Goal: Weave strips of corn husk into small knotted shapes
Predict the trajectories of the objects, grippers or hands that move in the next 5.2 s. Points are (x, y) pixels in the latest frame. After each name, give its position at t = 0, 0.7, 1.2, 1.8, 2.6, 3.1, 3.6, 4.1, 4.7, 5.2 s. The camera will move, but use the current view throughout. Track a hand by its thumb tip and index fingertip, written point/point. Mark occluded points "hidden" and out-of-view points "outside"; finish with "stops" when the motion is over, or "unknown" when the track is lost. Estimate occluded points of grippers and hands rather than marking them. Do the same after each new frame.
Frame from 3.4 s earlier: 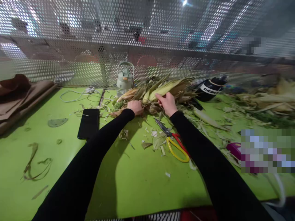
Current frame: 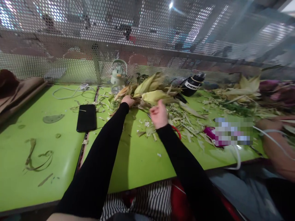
pale green corn husk: (155, 96) (154, 106) (145, 122) (160, 116) (142, 115) (136, 117) (133, 118) (133, 116) (135, 115) (135, 118)
left hand: (137, 98)/(135, 97) (151, 112)/(147, 109) (147, 108)/(144, 102) (127, 92)/(126, 97) (137, 116)/(136, 116) (134, 118)/(134, 116) (131, 119)/(132, 116) (130, 120)/(129, 121) (132, 121)/(129, 122) (137, 121)/(137, 117)
right hand: (162, 95)/(160, 105) (151, 112)/(153, 112) (148, 128)/(150, 124) (162, 119)/(167, 127) (141, 116)/(144, 121) (138, 115)/(139, 119) (133, 119)/(134, 119) (133, 120)/(139, 123) (135, 121)/(138, 123) (134, 121)/(136, 122)

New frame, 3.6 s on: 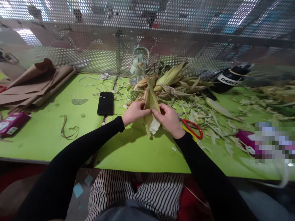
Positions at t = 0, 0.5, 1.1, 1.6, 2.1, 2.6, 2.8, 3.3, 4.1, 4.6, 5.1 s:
pale green corn husk: (152, 109) (152, 108) (154, 107) (155, 109) (89, 72) (154, 108) (155, 107) (156, 105) (149, 97) (147, 105) (153, 99)
left hand: (150, 110)/(151, 108) (149, 111)/(147, 112) (150, 113)/(148, 114) (157, 112)/(156, 109) (84, 27)/(100, 46) (152, 111)/(153, 104) (153, 112)/(154, 104) (154, 102)/(153, 104) (146, 92)/(145, 93) (148, 93)/(150, 97) (153, 104)/(150, 103)
right hand: (152, 110)/(153, 111) (152, 112)/(158, 115) (154, 113)/(157, 115) (153, 112)/(154, 114) (175, 99)/(175, 103) (153, 109)/(155, 109) (153, 107)/(156, 109) (152, 109)/(157, 110) (148, 115)/(150, 110) (142, 122)/(142, 116) (144, 119)/(144, 113)

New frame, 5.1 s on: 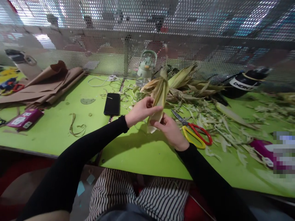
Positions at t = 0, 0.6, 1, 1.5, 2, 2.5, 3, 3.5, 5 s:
pale green corn husk: (159, 101) (160, 102) (161, 108) (161, 108) (160, 109) (161, 109) (161, 109) (164, 106) (193, 100)
left hand: (159, 107)/(156, 106) (158, 112)/(157, 115) (157, 115)/(156, 117) (157, 115)/(152, 118) (156, 115)/(153, 118) (157, 116)/(153, 118) (155, 115)/(152, 117) (157, 114)/(154, 113) (152, 99)/(155, 103)
right hand: (149, 121)/(150, 115) (153, 118)/(157, 115) (158, 112)/(162, 116) (158, 114)/(162, 117) (158, 114)/(162, 118) (159, 116)/(161, 117) (160, 116)/(161, 119) (161, 116)/(161, 118) (184, 100)/(173, 112)

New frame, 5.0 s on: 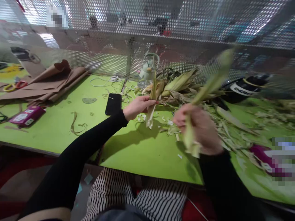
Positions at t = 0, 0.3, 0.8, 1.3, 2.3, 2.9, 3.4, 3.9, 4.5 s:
pale green corn husk: (196, 104) (162, 107) (163, 108) (163, 110) (157, 105) (153, 106) (155, 108) (157, 112) (157, 113)
left hand: (155, 101)/(157, 106) (159, 108)/(158, 109) (158, 111)/(159, 113) (160, 111)/(159, 114) (157, 103)/(157, 107) (154, 97)/(157, 104) (159, 106)/(159, 112) (166, 111)/(161, 119) (163, 110)/(162, 119)
right hand: (187, 104)/(175, 116) (157, 110)/(158, 109) (158, 111)/(163, 114) (162, 112)/(163, 112) (157, 114)/(154, 118) (151, 118)/(152, 126) (163, 106)/(165, 105) (162, 106)/(165, 109) (165, 109)/(174, 102)

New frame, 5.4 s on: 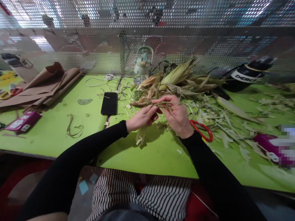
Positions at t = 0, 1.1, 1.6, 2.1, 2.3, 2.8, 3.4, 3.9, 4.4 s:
pale green corn husk: (151, 110) (152, 113) (154, 111) (156, 113) (156, 113) (153, 111) (166, 130) outside (194, 183)
left hand: (158, 106)/(159, 114) (160, 109)/(160, 119) (161, 110)/(161, 117) (165, 114)/(160, 123) (164, 113)/(160, 122) (162, 106)/(157, 115) (174, 120)/(172, 132) outside (199, 174)/(200, 182)
right hand: (158, 103)/(158, 102) (166, 105)/(162, 104) (167, 99)/(172, 100) (165, 99)/(170, 101) (165, 99)/(170, 99) (162, 102)/(156, 107) (191, 104)/(179, 110) unknown

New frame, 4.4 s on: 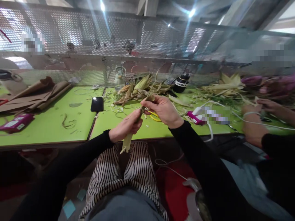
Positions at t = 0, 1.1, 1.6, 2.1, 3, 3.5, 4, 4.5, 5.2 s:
pale green corn husk: (140, 113) (125, 101) (121, 104) (119, 108) (116, 97) (118, 93) (116, 98) (125, 98) (115, 105)
left hand: (141, 109)/(146, 118) (133, 93)/(133, 98) (126, 97)/(125, 103) (124, 100)/(123, 105) (117, 88)/(117, 91) (119, 81)/(120, 84) (118, 88)/(118, 91) (127, 87)/(128, 90) (125, 97)/(123, 101)
right hand: (141, 103)/(143, 104) (129, 89)/(133, 93) (124, 93)/(127, 97) (127, 85)/(129, 86) (139, 76)/(140, 77) (142, 86)/(145, 88) (128, 96)/(130, 98) (129, 85)/(131, 87) (131, 98)/(133, 100)

